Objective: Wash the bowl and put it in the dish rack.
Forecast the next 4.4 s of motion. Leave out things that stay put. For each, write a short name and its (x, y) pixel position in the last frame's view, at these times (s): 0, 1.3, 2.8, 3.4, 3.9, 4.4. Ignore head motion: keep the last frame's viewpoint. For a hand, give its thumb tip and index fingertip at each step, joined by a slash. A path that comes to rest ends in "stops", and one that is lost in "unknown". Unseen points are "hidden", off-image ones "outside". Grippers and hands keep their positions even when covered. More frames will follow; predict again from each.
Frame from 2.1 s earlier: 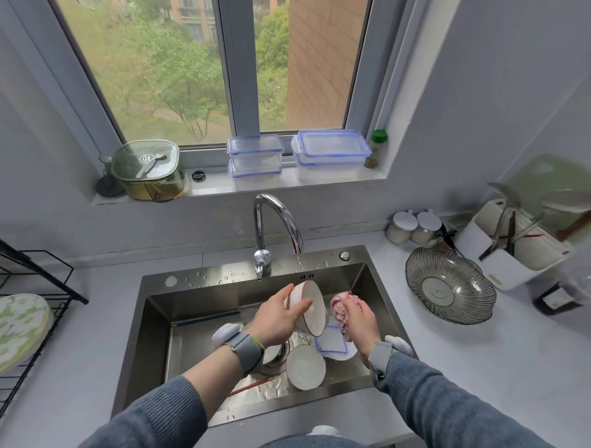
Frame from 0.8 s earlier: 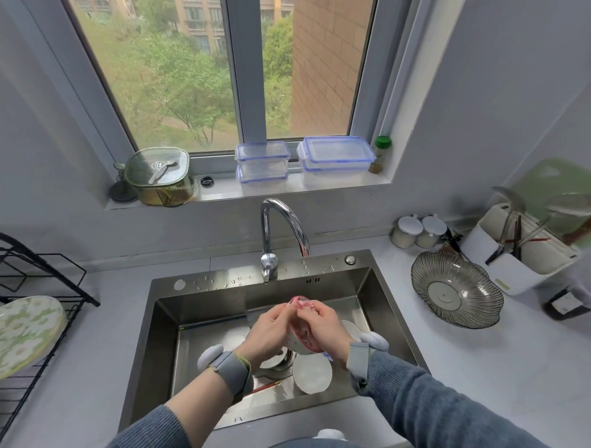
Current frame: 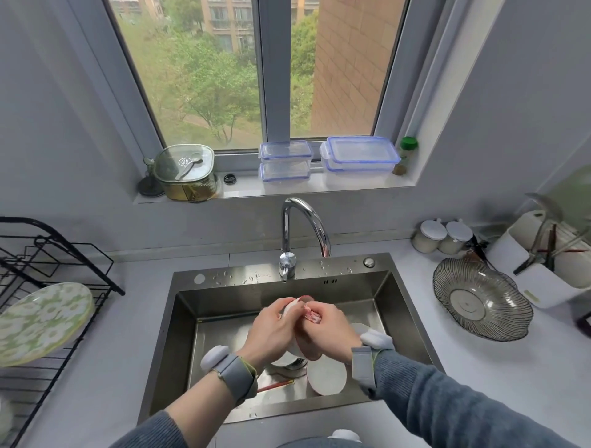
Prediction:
white bowl with red rim: (295, 331) (301, 315) (291, 325) (310, 281) (290, 292) (300, 313)
pink dishcloth: (310, 319) (322, 296) (304, 301) (311, 331) (321, 321) (333, 299)
left hand: (303, 302)/(302, 304) (304, 326)/(292, 329) (302, 326)/(297, 339) (309, 297)/(313, 296) (301, 313)/(282, 320) (310, 342)/(304, 338)
right hand: (297, 317)/(301, 325) (313, 297)/(313, 293) (301, 309)/(292, 295) (304, 314)/(282, 311) (316, 312)/(305, 305) (317, 295)/(312, 292)

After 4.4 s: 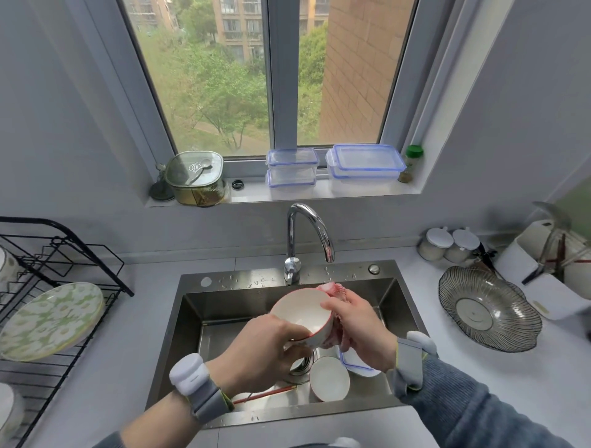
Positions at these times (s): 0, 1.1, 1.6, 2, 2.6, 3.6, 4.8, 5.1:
white bowl with red rim: (303, 316) (296, 343) (302, 316) (302, 301) (298, 325) (293, 311) (316, 322) (310, 314)
pink dishcloth: (335, 303) (306, 301) (337, 312) (338, 313) (301, 289) (323, 330) (347, 347) (343, 305)
left hand: (312, 345)/(306, 341) (269, 335)/(282, 325) (280, 331)/(279, 302) (307, 345)/(311, 333) (298, 319)/(295, 336) (302, 324)/(296, 329) (310, 348)/(308, 347) (300, 331)/(291, 302)
right hand: (320, 299)/(315, 295) (304, 316)/(295, 298) (321, 323)/(315, 314) (318, 302)/(318, 309) (303, 296)/(295, 282) (318, 319)/(305, 315) (324, 309)/(317, 318) (334, 314)/(325, 298)

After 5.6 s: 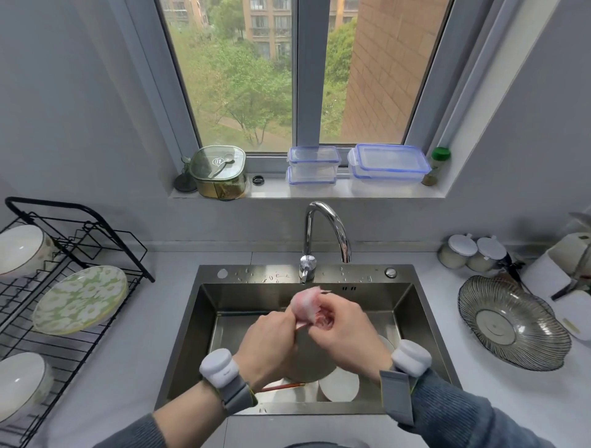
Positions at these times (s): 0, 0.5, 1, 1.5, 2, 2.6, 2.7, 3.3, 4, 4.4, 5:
white bowl with red rim: (309, 353) (283, 332) (252, 299) (149, 294) outside outside outside (8, 249) hidden hidden hidden
pink dishcloth: (309, 307) (322, 315) (294, 341) (239, 317) (193, 297) (208, 310) (210, 310) (283, 356) (382, 389) (379, 384) (395, 366)
left hand: (291, 330)/(291, 324) (258, 329)/(269, 333) (262, 327)/(243, 274) (200, 321)/(167, 324) (18, 240)/outside (31, 242)/(11, 261) (34, 245)/(11, 263) (139, 291)/(126, 275) (327, 384)/(324, 377) (324, 385)/(318, 382) (323, 379)/(320, 377)
right hand: (315, 326)/(311, 309) (309, 321)/(310, 323) (285, 313)/(281, 317) (221, 283)/(222, 306) (181, 295)/(187, 296) (195, 312)/(203, 310) (198, 313)/(202, 312) (268, 364)/(275, 355) (374, 405)/(380, 391) (374, 388)/(379, 389) (397, 367)/(396, 367)

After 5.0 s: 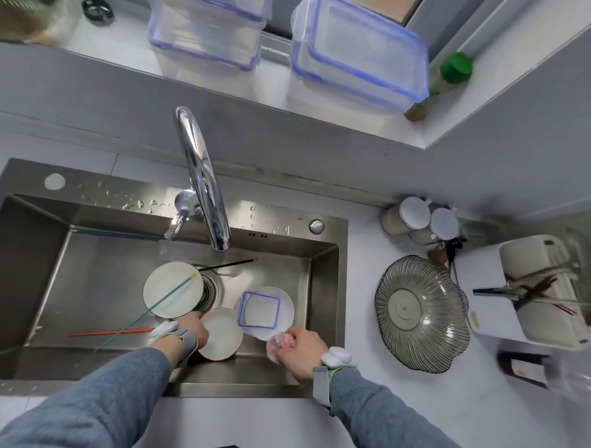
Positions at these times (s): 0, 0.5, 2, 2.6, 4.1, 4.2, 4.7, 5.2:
white bowl with red rim: (220, 333) (208, 334) (193, 333) (179, 338) (221, 339) (229, 336) (229, 333) (238, 313)
pink dishcloth: (280, 345) (263, 369) (258, 359) (235, 371) (288, 388) (291, 380) (282, 348) (278, 329)
left hand: (202, 331)/(201, 324) (184, 337)/(187, 327) (165, 324)/(159, 341) (153, 320)/(142, 342) (210, 318)/(184, 327) (221, 316)/(193, 319) (244, 319)/(213, 300) (254, 329)/(232, 288)
right hand: (280, 350)/(281, 343) (256, 366)/(267, 370) (255, 350)/(258, 363) (235, 359)/(238, 382) (269, 390)/(284, 364) (273, 391)/(285, 356) (276, 360)/(283, 349) (269, 333)/(278, 318)

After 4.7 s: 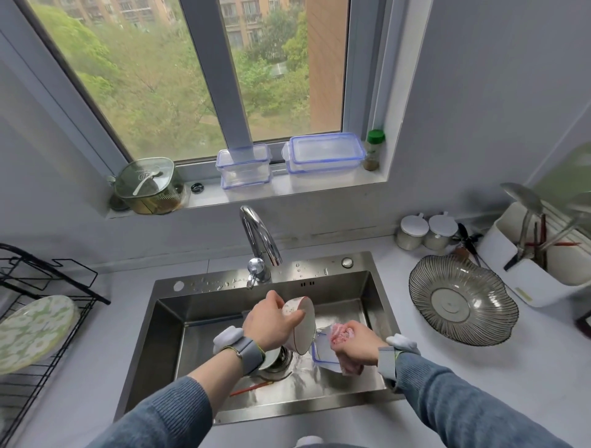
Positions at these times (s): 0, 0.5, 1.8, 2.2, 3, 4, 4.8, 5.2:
white bowl with red rim: (298, 325) (299, 306) (294, 317) (286, 311) (284, 312) (284, 309) (283, 305) (276, 313)
pink dishcloth: (344, 344) (333, 323) (303, 313) (284, 322) (314, 324) (308, 324) (306, 314) (290, 295)
left hand: (304, 308)/(283, 307) (310, 310)/(291, 291) (284, 296)/(289, 300) (273, 295)/(281, 304) (275, 326)/(258, 298) (284, 311)/(292, 313) (288, 313)/(283, 319) (284, 318)/(279, 331)
right hand: (342, 353)/(346, 346) (326, 325)/(331, 317) (305, 320)/(295, 309) (292, 330)/(288, 331) (297, 300)/(302, 295) (294, 296)/(276, 310) (304, 293)/(289, 293) (283, 303)/(276, 287)

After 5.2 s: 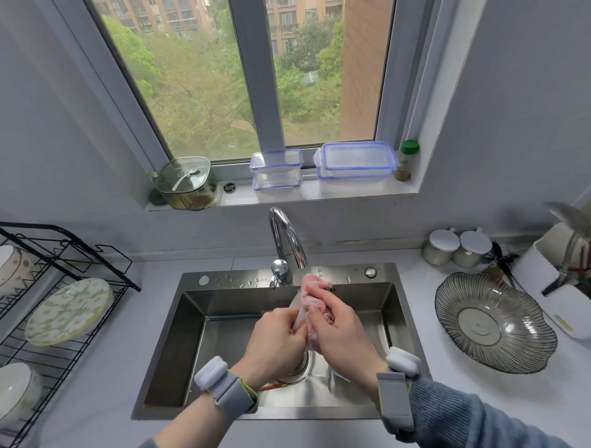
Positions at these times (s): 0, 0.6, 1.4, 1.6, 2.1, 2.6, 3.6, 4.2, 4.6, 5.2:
white bowl with red rim: (300, 314) (318, 296) (305, 306) (297, 306) (300, 317) (301, 306) (290, 315) (288, 304) (284, 331) (279, 297)
pink dishcloth: (315, 297) (322, 337) (333, 305) (322, 307) (333, 325) (338, 295) (319, 340) (318, 303) (290, 300) (294, 333)
left hand: (308, 320)/(301, 333) (314, 311)/(319, 316) (319, 330)/(304, 333) (312, 330)/(305, 339) (308, 341)/(293, 344) (291, 314)/(281, 308) (262, 328)/(282, 321) (304, 331)/(302, 326) (288, 321)/(291, 331) (270, 311)/(278, 302)
right hand: (308, 305)/(302, 288) (315, 310)/(292, 311) (330, 289)/(318, 276) (324, 289)/(312, 278) (314, 283)/(312, 287) (321, 300)/(321, 280) (307, 310)/(302, 308) (303, 279)/(308, 297) (290, 318)/(277, 295) (288, 318)/(262, 316)

